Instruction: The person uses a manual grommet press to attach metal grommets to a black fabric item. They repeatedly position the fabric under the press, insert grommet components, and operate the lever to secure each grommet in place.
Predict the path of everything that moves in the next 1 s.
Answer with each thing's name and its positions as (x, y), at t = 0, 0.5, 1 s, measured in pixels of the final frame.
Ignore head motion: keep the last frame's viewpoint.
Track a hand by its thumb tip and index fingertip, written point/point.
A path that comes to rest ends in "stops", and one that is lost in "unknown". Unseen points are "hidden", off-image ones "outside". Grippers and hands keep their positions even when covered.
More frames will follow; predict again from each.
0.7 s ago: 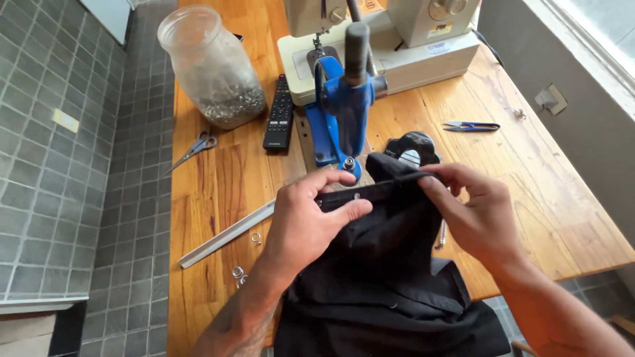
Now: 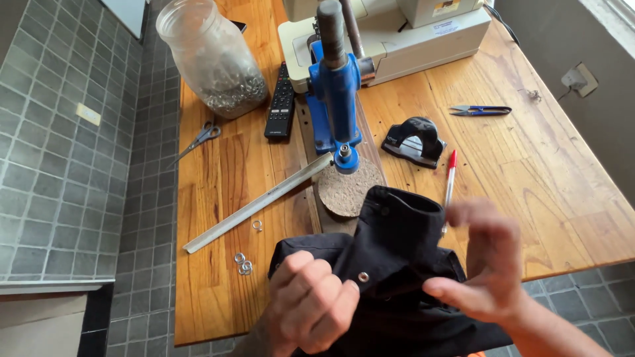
black fabric garment with grommets: (392, 268) (440, 264) (442, 257)
left hand: (349, 291)/(354, 286) (336, 269)/(336, 262) (284, 269)/(289, 261)
right hand: (432, 285)/(468, 230) (599, 259)/(550, 181) outside

